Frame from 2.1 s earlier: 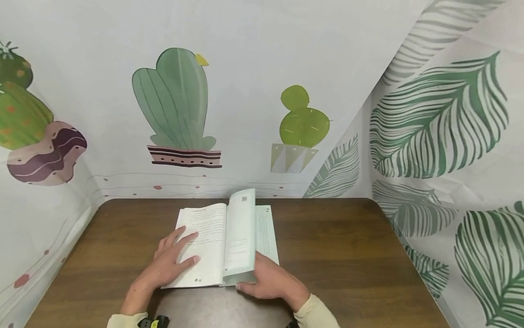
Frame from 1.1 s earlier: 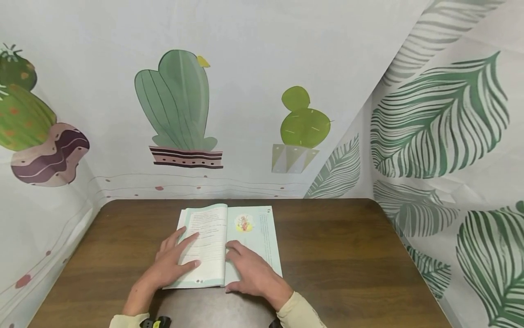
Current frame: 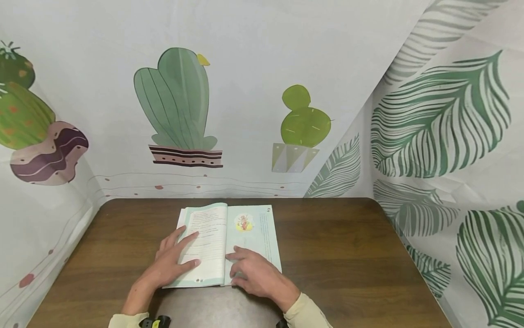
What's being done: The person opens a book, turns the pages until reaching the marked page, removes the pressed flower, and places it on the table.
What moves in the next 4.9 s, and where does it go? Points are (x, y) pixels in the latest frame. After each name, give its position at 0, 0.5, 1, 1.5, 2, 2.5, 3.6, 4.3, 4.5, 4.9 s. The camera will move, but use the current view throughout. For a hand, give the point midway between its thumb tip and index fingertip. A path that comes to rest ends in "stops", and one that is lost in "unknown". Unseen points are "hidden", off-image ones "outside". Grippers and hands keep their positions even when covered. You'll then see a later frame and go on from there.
left hand: (200, 248) (199, 248) (200, 248) (197, 242) (188, 230) (200, 250) unknown
right hand: (235, 283) (256, 272) (271, 261) (230, 268) (220, 271) (225, 271) (268, 269) (249, 261) (228, 268) (216, 270)

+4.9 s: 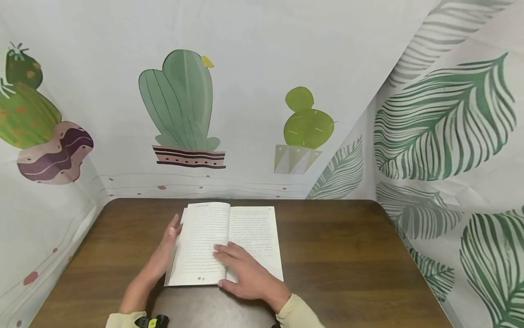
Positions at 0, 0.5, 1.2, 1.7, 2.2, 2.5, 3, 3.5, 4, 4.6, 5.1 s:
left hand: (178, 223) (202, 248) (202, 249) (202, 250) (202, 250) (203, 251) (202, 251) (202, 251) (195, 240) (200, 247) (200, 248)
right hand: (218, 270) (221, 265) (232, 281) (244, 283) (259, 277) (277, 269) (276, 260) (247, 267) (228, 265) (223, 272) (227, 268)

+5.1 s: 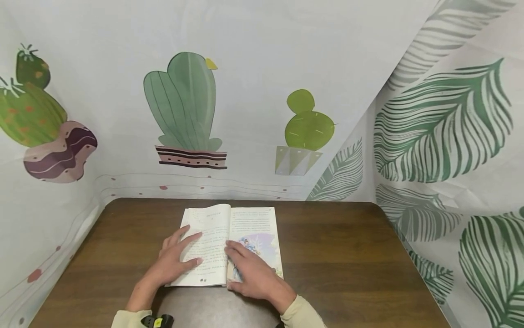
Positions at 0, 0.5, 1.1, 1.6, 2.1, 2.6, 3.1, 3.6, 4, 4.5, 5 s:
left hand: (201, 248) (202, 247) (202, 248) (202, 247) (202, 249) (182, 226) (202, 248) stops
right hand: (227, 268) (232, 281) (252, 282) (276, 271) (254, 261) (222, 269) (221, 271) (227, 271) (232, 281) (241, 282) (260, 272)

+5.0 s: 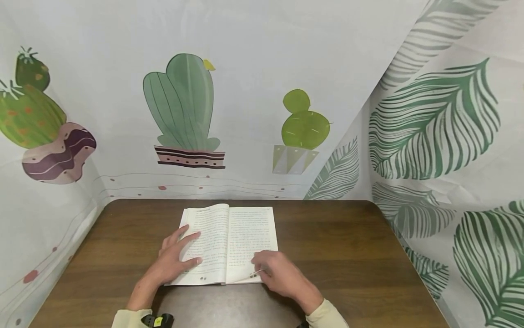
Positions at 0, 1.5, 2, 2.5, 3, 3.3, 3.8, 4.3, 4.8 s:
left hand: (201, 247) (200, 241) (180, 224) (200, 245) stops
right hand: (259, 270) (236, 262) (222, 267) (224, 266) (229, 274) (232, 277) (259, 273) (280, 260) (255, 260)

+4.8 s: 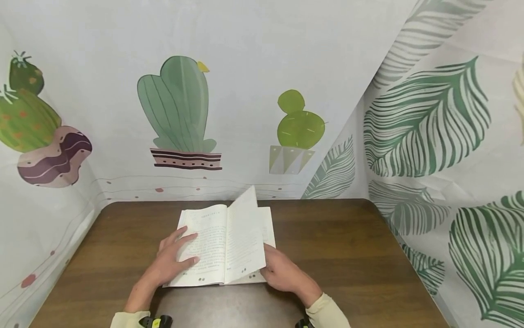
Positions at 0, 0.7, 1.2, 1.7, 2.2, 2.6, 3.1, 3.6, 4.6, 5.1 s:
pressed orange flower: hidden (252, 238) (252, 238) (252, 238) (252, 238) (252, 238) (251, 239) (247, 237) (250, 233) (262, 230)
left hand: (198, 247) (180, 229) (191, 236) (198, 246) stops
right hand: (253, 260) (219, 265) (218, 268) (218, 270) (219, 270) (232, 257) (247, 261) (255, 265) (263, 258) (274, 254)

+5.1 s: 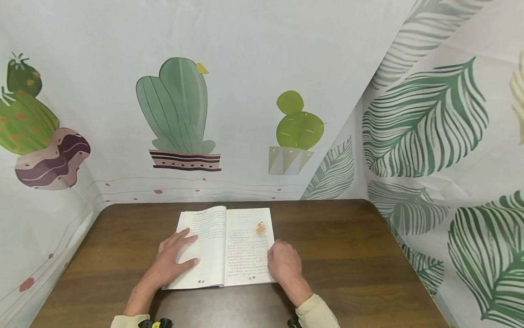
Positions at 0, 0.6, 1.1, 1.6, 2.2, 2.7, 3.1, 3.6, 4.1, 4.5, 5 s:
pressed orange flower: (261, 231) (288, 229) (303, 229) stops
left hand: (198, 249) (198, 250) (198, 249) (198, 250) (198, 249) (198, 249) (198, 249) (192, 245) (177, 234) (166, 227) (176, 225)
right hand: (274, 255) (296, 254) (309, 254) (311, 255) (303, 250) (282, 250) (277, 250) (279, 252) (279, 252) (279, 247) (279, 244)

